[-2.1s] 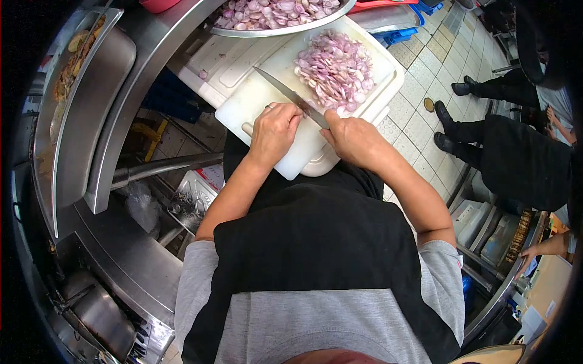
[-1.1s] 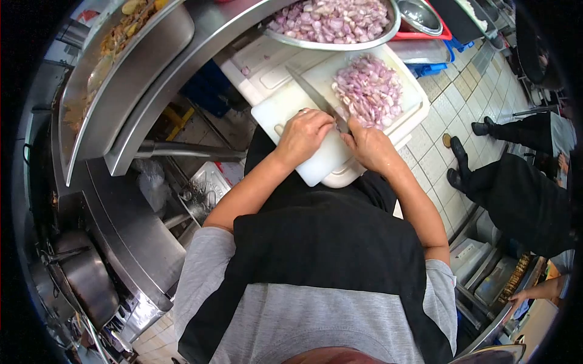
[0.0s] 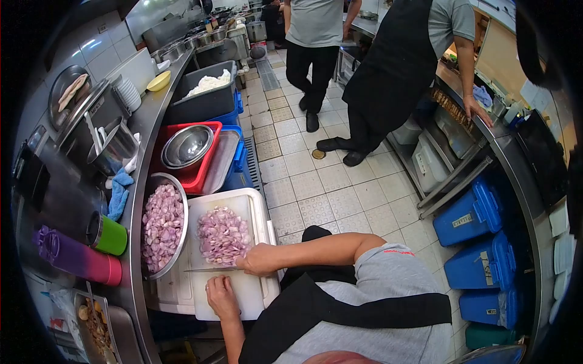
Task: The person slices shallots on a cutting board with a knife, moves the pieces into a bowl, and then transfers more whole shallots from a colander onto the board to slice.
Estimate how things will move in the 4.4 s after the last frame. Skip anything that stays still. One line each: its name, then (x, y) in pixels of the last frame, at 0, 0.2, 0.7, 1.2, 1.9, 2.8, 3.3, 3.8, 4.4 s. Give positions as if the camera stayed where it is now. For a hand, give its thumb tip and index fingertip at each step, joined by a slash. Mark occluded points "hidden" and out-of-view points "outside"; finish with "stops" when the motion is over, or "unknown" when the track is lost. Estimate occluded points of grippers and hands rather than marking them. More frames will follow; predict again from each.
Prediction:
black-handled kitchen knife: (230, 268) (230, 271) (228, 273) (232, 272) (228, 276) (228, 275) (227, 273) (229, 285) (229, 285)
left hand: (225, 281)/(223, 278) (230, 285)/(226, 279) (230, 282)/(228, 278) (229, 281)/(227, 278) (228, 282)/(226, 281) (226, 284)/(223, 282) (195, 282)/(191, 282) (206, 278)/(202, 278) (207, 279)/(204, 279)
right hand: (249, 273)/(247, 263) (250, 273)/(247, 265) (246, 275)/(245, 269) (250, 273)/(245, 269) (248, 280)/(248, 270) (239, 277)/(240, 268) (244, 278)/(243, 268) (304, 208)/(307, 199) (406, 93)/(412, 82)

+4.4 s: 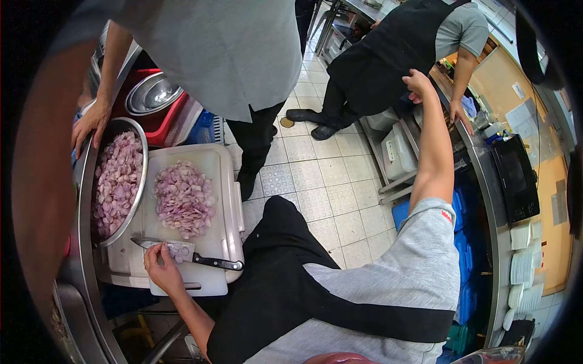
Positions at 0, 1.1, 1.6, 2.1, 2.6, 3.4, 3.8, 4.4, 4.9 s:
black-handled kitchen knife: (188, 255) (188, 255) (188, 255) (188, 255) (188, 255) (188, 255) (188, 255) (194, 252) (204, 216)
left hand: (163, 247)/(160, 247) (162, 248)/(160, 248) (161, 249)/(159, 248) (162, 249)/(160, 247) (162, 249)/(160, 247) (161, 250)/(160, 249) (159, 250)/(157, 248) (147, 254)/(141, 250) (151, 253)/(146, 249)
right hand: (403, 79)/(411, 71) (381, 31)/(382, 30) (265, 219)/(270, 203) (263, 207)/(266, 193) (269, 208)/(274, 199) (268, 205)/(271, 197) (270, 163)/(270, 163) (224, 257)/(211, 244) (225, 208)/(226, 215)

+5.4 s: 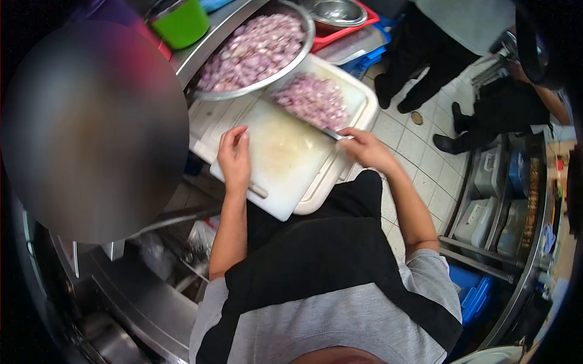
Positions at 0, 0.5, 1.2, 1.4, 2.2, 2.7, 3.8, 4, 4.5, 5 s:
black-handled kitchen knife: (323, 130) (309, 141) stops
steel colander of whole shallots: hidden (529, 72) (531, 125) (525, 131) (217, 208) (186, 210) (202, 215) (186, 205) (169, 209) (163, 203)
bunch of whole peeled shallots: hidden hidden hidden hidden hidden hidden (233, 140) (217, 137) (222, 124) (218, 127)
left hand: (245, 135)/(244, 128) (245, 135)/(245, 129) (245, 134)/(246, 129) (247, 133)/(247, 129) (196, 261)/(164, 191) (173, 238)/(190, 233) (183, 217)/(196, 226) (162, 208)/(181, 218) (156, 200)/(177, 210) (138, 208)/(166, 217)
right hand: (340, 142)/(335, 139) (426, 96)/(427, 89) (537, 145)/(529, 146) (516, 158)/(514, 149) (315, 174)/(308, 161) (278, 159)/(283, 132) (245, 172)/(219, 153) (232, 165)/(208, 150) (217, 137)/(211, 133) (210, 135)/(210, 112)

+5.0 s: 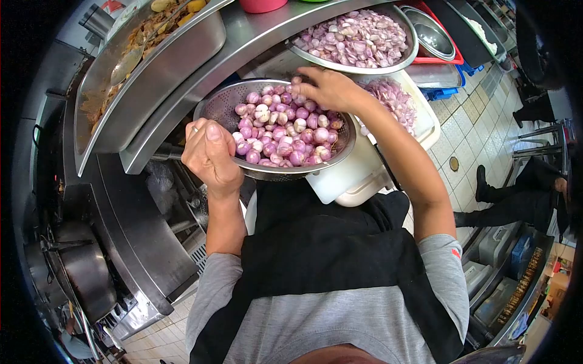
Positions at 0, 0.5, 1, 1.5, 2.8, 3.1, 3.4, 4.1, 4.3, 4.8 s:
steel colander of whole shallots: (275, 126) (282, 116) (279, 116) (278, 118) (268, 147) (270, 147) (263, 152) (226, 81) (228, 85) (240, 98)
bunch of whole peeled shallots: (296, 89) (291, 88) (288, 78) (289, 88) (308, 77) stops
left hand: (208, 123)/(227, 149) (243, 115)/(250, 138) (241, 114)/(249, 137) (224, 112)/(240, 138) (153, 98)/(164, 101) (193, 172)/(188, 147) (215, 177)/(220, 168) (196, 95)/(204, 92) (198, 96)/(204, 90) (189, 101)/(195, 99)
right hand: (293, 92)/(298, 71) (310, 135)/(286, 106) (300, 97)/(286, 78) (303, 114)/(278, 90) (301, 84)/(309, 59) (311, 94)/(323, 93) (303, 90)/(305, 85) (412, 89)/(407, 84) (396, 55)/(383, 63) (401, 65)/(396, 68)

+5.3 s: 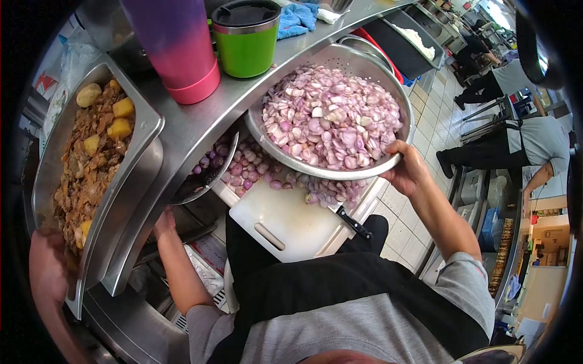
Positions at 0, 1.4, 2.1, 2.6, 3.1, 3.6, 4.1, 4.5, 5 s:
steel colander of whole shallots: (208, 168) (221, 129) stops
large steel colander of sliced shallots: (330, 113) (414, 167) (402, 73) (405, 69) (366, 60) (375, 73) stops
stack of steel bowls: (366, 47) (364, 58) hidden hidden hidden (337, 30) (335, 32) (332, 32) (326, 34)
red plastic basket: (375, 49) (375, 49) (375, 49) (375, 49) (375, 49) (375, 49) (365, 87) (356, 90) (356, 90)
left hand: (149, 194)/(150, 188) (352, 72)/(350, 70) (328, 30)/(324, 16) (327, 31)/(324, 18) (317, 34)/(315, 20) (322, 36)/(321, 21) (324, 29)/(319, 15) (310, 31)/(308, 20) (315, 24)/(309, 13)
right hand: (387, 146)/(381, 146) (435, 217)/(432, 211) (425, 109)/(420, 108) (429, 99)/(424, 99) (398, 79)/(393, 84) (411, 110)/(402, 114) (384, 106)/(389, 105) (414, 102)/(412, 102) (412, 93)/(414, 90)

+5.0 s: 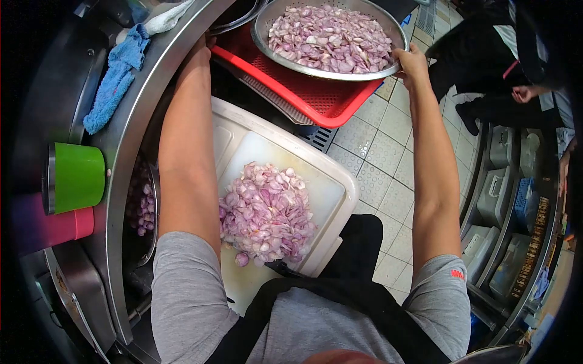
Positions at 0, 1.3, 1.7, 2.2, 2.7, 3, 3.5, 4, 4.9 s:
black-handled kitchen knife: (266, 262) (266, 262) (266, 262) (266, 262) (266, 262) (266, 262) (270, 264) (274, 261) (278, 269)
large steel colander of sliced shallots: (330, 37) (305, 29) (305, 33) (305, 33) (335, 52) (256, 145) stops
red plastic basket: (308, 71) (305, 67) (304, 69) (306, 67) (317, 87) (287, 116) stops
left hand: (208, 14)/(197, 5) (234, 46)/(209, 40) (236, 50)/(210, 45) (239, 50)/(211, 44) (244, 75)/(242, 83) (189, 235)/(193, 218) (231, 268)/(215, 254) (200, 231)/(195, 223) (190, 202)/(190, 194)
right hand: (391, 50)/(396, 45) (363, 40)/(358, 38) (363, 80)/(374, 76) (373, 76)/(379, 71) (366, 34)/(363, 12) (302, 287)/(305, 272) (294, 294)/(289, 276) (294, 294)/(293, 275) (297, 300)/(298, 282)

